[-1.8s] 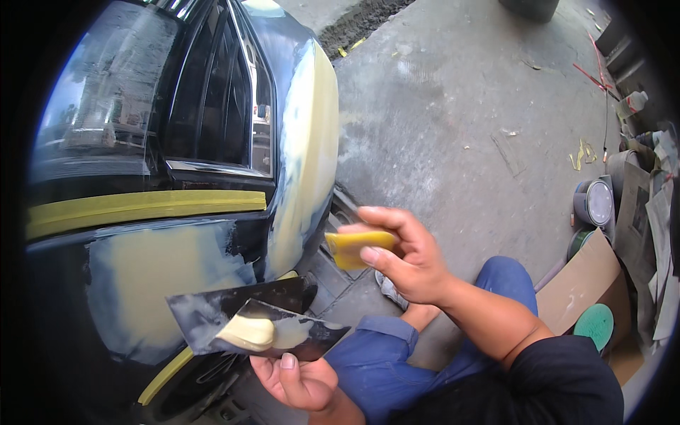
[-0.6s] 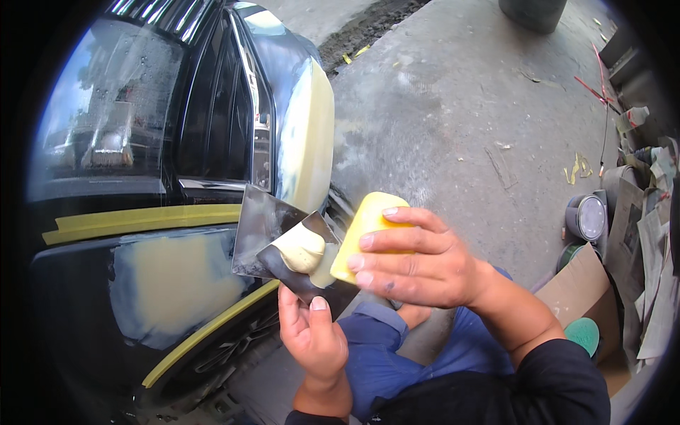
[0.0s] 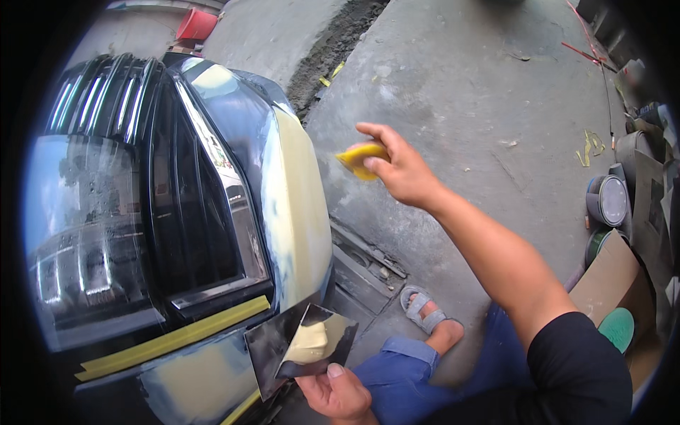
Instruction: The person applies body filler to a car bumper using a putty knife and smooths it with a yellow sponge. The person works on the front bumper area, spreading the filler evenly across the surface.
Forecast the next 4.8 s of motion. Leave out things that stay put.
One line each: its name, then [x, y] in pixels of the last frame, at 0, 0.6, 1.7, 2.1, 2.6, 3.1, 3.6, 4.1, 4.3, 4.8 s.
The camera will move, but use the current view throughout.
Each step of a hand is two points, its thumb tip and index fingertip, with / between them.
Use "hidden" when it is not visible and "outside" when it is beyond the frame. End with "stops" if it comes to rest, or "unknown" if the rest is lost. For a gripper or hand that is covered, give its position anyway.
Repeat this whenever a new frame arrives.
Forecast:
yellow filler spreader: [362, 160] [300, 99] [318, 238] [320, 288] [361, 297] [397, 333] [298, 97] [285, 151] [286, 195] [308, 279]
metal putty blades with filler: [301, 343] [302, 340] [288, 380] [286, 404] [295, 369] [296, 342] [293, 352] [294, 349] [291, 350] [284, 362]
left hand: [336, 369]/[296, 345] [330, 363]/[293, 336] [321, 400]/[276, 380] [320, 414]/[280, 398] [328, 402]/[287, 372] [330, 378]/[291, 340] [326, 379]/[286, 350] [322, 376]/[286, 345] [322, 378]/[284, 347] [319, 387]/[279, 359]
right hand: [369, 158]/[358, 131] [306, 99]/[291, 81] [331, 245]/[318, 209] [333, 296]/[321, 267] [368, 299]/[361, 259] [409, 335]/[390, 312] [307, 97]/[286, 79] [300, 142]/[265, 134] [307, 193]/[272, 178] [330, 272]/[295, 251]

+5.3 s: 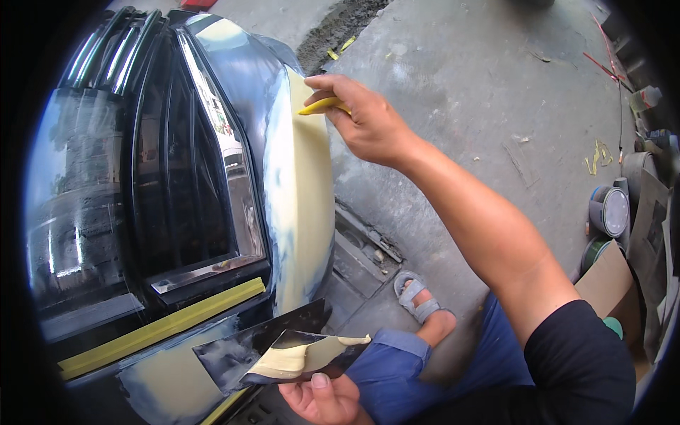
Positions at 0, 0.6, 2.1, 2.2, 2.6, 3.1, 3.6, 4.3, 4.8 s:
yellow filler spreader: [322, 106] [318, 292] [386, 153] [381, 141] [326, 96] [332, 164] [339, 254] [341, 243] [346, 115]
metal putty blades with filler: [280, 353] [267, 374] [296, 319] [299, 317] [301, 324] [296, 334] [291, 355] [289, 366] [302, 349]
left hand: [318, 382]/[273, 348] [310, 396]/[259, 369] [331, 347]/[286, 323] [335, 345]/[291, 319] [335, 344]/[291, 321] [331, 356]/[282, 331] [328, 375]/[275, 356] [331, 389]/[282, 366] [333, 377]/[285, 352]
right hand: [332, 111]/[312, 84] [340, 290]/[316, 271] [393, 167]/[379, 140] [387, 149]/[374, 123] [335, 97]/[321, 78] [350, 170]/[331, 144] [349, 262]/[338, 239] [352, 255]/[343, 230] [352, 121]/[344, 94]

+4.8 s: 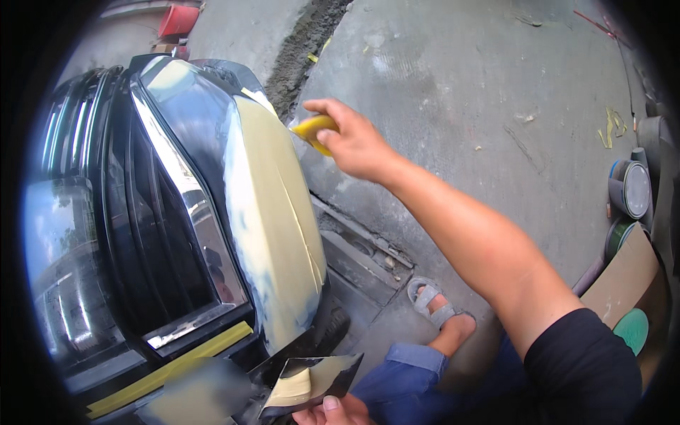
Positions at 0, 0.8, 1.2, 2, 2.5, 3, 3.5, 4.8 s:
yellow filler spreader: [316, 132] [286, 197] [316, 277] [283, 101] [268, 150] [306, 277] [393, 340] [259, 94]
metal putty blades with filler: [297, 380] [289, 372] [286, 385] [292, 375] [291, 369] [284, 374] [288, 348] [265, 367]
left hand: [329, 406]/[282, 383] [327, 395]/[282, 367] [329, 405]/[282, 382] [327, 398]/[285, 368] [327, 392]/[285, 365] [327, 402]/[280, 373] [329, 389]/[285, 347] [312, 394]/[258, 364]
right hand: [322, 137]/[309, 109] [308, 200]/[279, 173] [335, 278]/[312, 254] [286, 97]/[279, 69] [287, 151]/[262, 116] [326, 282]/[301, 250] [409, 349]/[402, 289] [268, 95]/[251, 74]

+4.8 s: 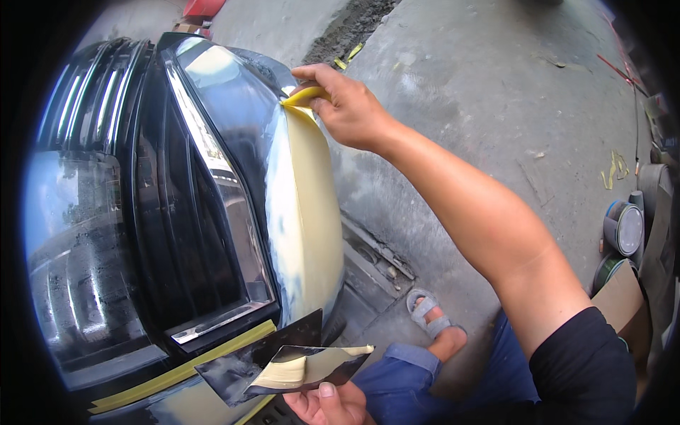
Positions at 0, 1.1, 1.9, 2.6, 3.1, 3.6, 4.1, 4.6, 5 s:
yellow filler spreader: [304, 99] [340, 125] [335, 284] [355, 219] [399, 342] [424, 326] [395, 226] [340, 150] [343, 199]
metal putty blades with filler: [284, 364] [289, 379] [289, 389] [283, 392] [303, 355] [299, 360] [302, 366] [322, 333] [315, 331]
left hand: [328, 391]/[277, 361] [329, 401]/[277, 374] [326, 410]/[272, 385] [326, 413]/[275, 390] [338, 393]/[298, 351] [348, 396]/[301, 361] [337, 382]/[282, 370] [354, 361]/[302, 339] [347, 359]/[294, 342]
right hand: [312, 101]/[298, 77] [348, 126]/[338, 100] [346, 296]/[331, 274] [358, 222]/[349, 182] [419, 345]/[405, 283] [432, 334]/[425, 329] [402, 232]/[391, 204] [349, 157]/[336, 133] [351, 201]/[338, 178]

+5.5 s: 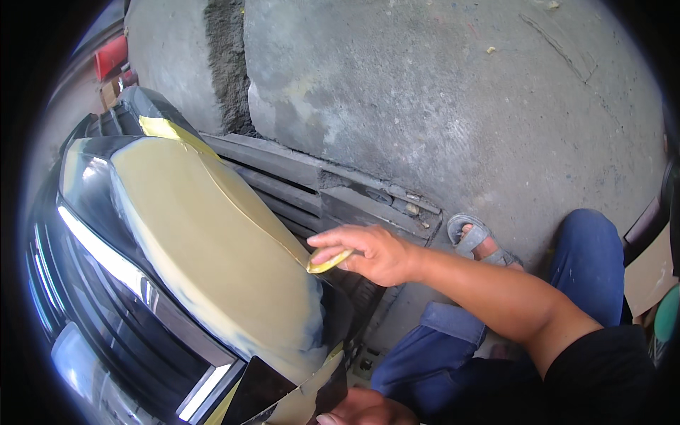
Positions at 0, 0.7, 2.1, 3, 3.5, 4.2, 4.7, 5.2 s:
yellow filler spreader: [329, 261] [290, 192] [225, 142] [354, 284] [383, 349] [244, 192] [348, 291] [199, 117]
metal putty blades with filler: [285, 396] [279, 393] [283, 393] [282, 396] [272, 382] [280, 404] [273, 397] [281, 402]
left hand: [327, 421]/[267, 412] [324, 421]/[273, 419] [329, 416]/[268, 410] [321, 421]/[267, 405] [325, 416]/[268, 388] [315, 422]/[255, 407] [308, 421]/[257, 406] [323, 421]/[262, 403]
right hand: [345, 259]/[312, 239] [295, 189]/[272, 170] [243, 139]/[214, 122] [369, 281]/[341, 261] [407, 343]/[364, 337] [266, 185]/[227, 170] [364, 286]/[333, 271] [213, 114]/[184, 101]

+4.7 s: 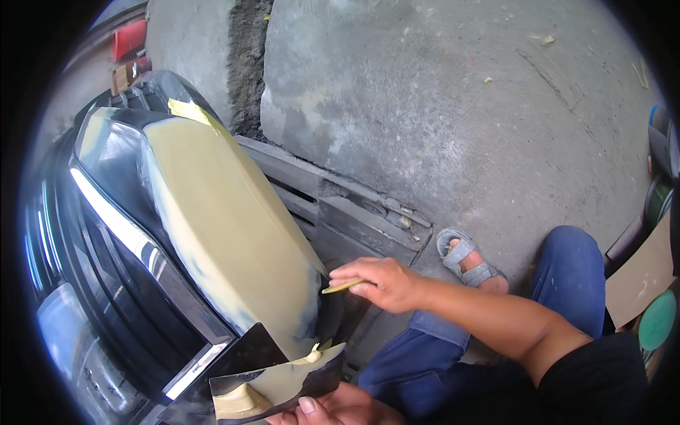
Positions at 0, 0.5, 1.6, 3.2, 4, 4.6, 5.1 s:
yellow filler spreader: [344, 286] [233, 109] [255, 108] [374, 303] [296, 186] [329, 238] [383, 289]
metal putty blades with filler: [268, 379] [276, 383] [278, 376] [266, 364] [279, 377] [277, 392] [270, 388]
left hand: [301, 405]/[251, 388] [317, 403]/[257, 384] [320, 402]/[259, 379] [306, 398]/[255, 372] [310, 406]/[270, 386] [313, 414]/[257, 406] [318, 419]/[261, 389]
right hand: [359, 282]/[333, 266] [246, 109]/[221, 92] [267, 115]/[241, 96] [387, 291]/[354, 277] [301, 189]/[283, 171] [337, 241]/[318, 222] [403, 289]/[378, 241]

